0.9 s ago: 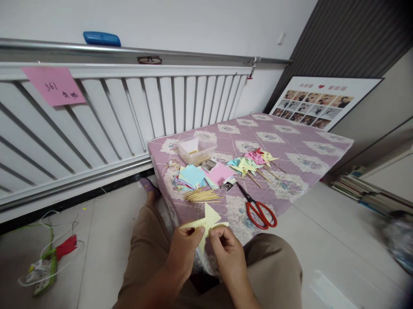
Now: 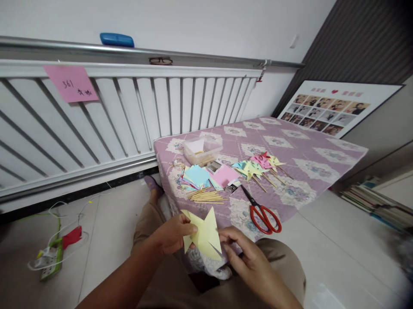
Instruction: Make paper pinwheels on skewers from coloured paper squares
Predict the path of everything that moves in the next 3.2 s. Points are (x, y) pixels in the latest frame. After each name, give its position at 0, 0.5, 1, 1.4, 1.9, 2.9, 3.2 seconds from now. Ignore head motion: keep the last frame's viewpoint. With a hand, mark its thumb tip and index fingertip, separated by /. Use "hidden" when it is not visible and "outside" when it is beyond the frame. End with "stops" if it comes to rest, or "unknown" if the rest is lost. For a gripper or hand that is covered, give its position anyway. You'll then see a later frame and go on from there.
left hand: (201, 231)/(205, 233) (200, 239)/(203, 247) (203, 236)/(202, 245) (204, 235)/(200, 243) (206, 233)/(201, 244) (207, 233)/(211, 237) (210, 234)/(214, 237)
right hand: (227, 245)/(217, 237) (218, 246)/(216, 252) (213, 238)/(214, 249) (214, 235)/(214, 245) (213, 232)/(214, 239) (208, 232)/(212, 204) (208, 231)/(211, 205)

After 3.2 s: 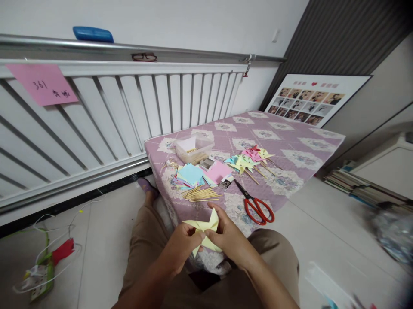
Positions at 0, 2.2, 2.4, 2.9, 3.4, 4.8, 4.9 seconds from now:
yellow paper pinwheel: (204, 232) (213, 204) (212, 203) (212, 202) (215, 202) stops
small metal thumbtack: hidden hidden hidden (233, 195) (227, 198) (219, 203) (219, 203)
left hand: (206, 233)/(211, 235) (212, 204)/(211, 209) unknown
right hand: (204, 231)/(206, 203) (231, 184)/(229, 187) (233, 183)/(232, 187) (234, 192)/(234, 198) (229, 197)/(228, 199) (222, 203)/(222, 208) (223, 204)/(223, 208)

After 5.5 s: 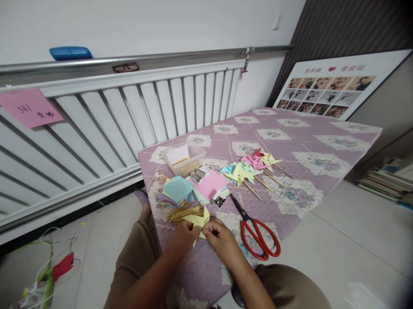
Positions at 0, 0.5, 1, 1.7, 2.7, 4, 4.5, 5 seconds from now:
yellow paper pinwheel: (201, 223) (201, 223) (201, 224) (203, 228) (203, 229) (202, 228) (200, 226) (183, 221)
left hand: (198, 227)/(197, 236) (198, 228)/(198, 236) (198, 229)/(201, 234) (198, 231)/(203, 232) (200, 232)/(205, 230) (199, 232)/(204, 234) (199, 227)/(201, 228) (183, 221)/(185, 219)
right hand: (205, 229)/(206, 235) (204, 227)/(209, 228) (202, 229)/(200, 230) (203, 230)/(199, 232) (202, 231)/(199, 232) (202, 229)/(197, 228) (209, 220)/(207, 222) (208, 221)/(203, 221)

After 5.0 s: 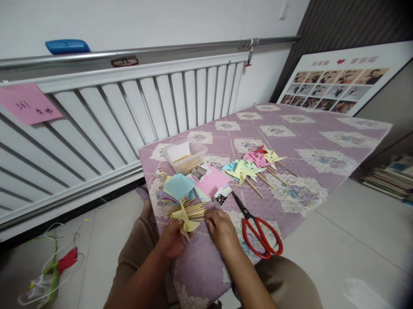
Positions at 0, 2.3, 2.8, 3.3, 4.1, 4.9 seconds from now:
yellow paper pinwheel: (185, 219) (199, 225) stops
wooden skewer: hidden (220, 242) (222, 250) (212, 237) (208, 233) hidden
left hand: (184, 219)/(186, 217) (199, 224)/(201, 222) (201, 227)/(204, 226) (201, 226)/(202, 227) (199, 225)/(201, 227) (199, 227)/(199, 228)
right hand: (209, 219)/(205, 219) (211, 224)/(213, 230) (211, 226)/(212, 235) (207, 231)/(210, 238) (206, 233)/(211, 238) (203, 233)/(209, 237)

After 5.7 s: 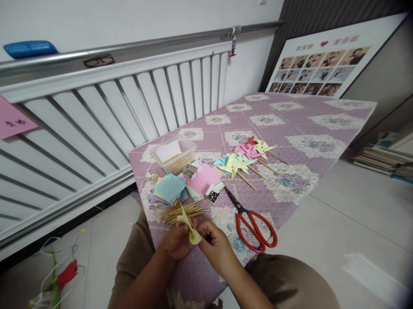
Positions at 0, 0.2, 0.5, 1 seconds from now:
left hand: (189, 226)/(191, 227) (189, 225)/(191, 224) (190, 223)/(193, 224) (191, 221)/(192, 218)

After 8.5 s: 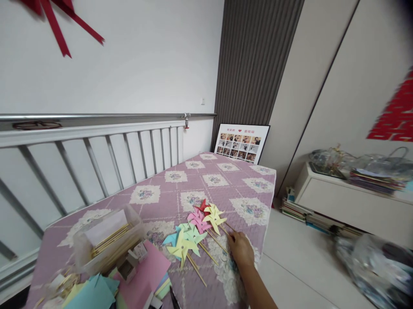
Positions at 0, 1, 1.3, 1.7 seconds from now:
right hand: (230, 235)/(229, 237) (234, 235)/(233, 235) (222, 286)/(223, 274) outside

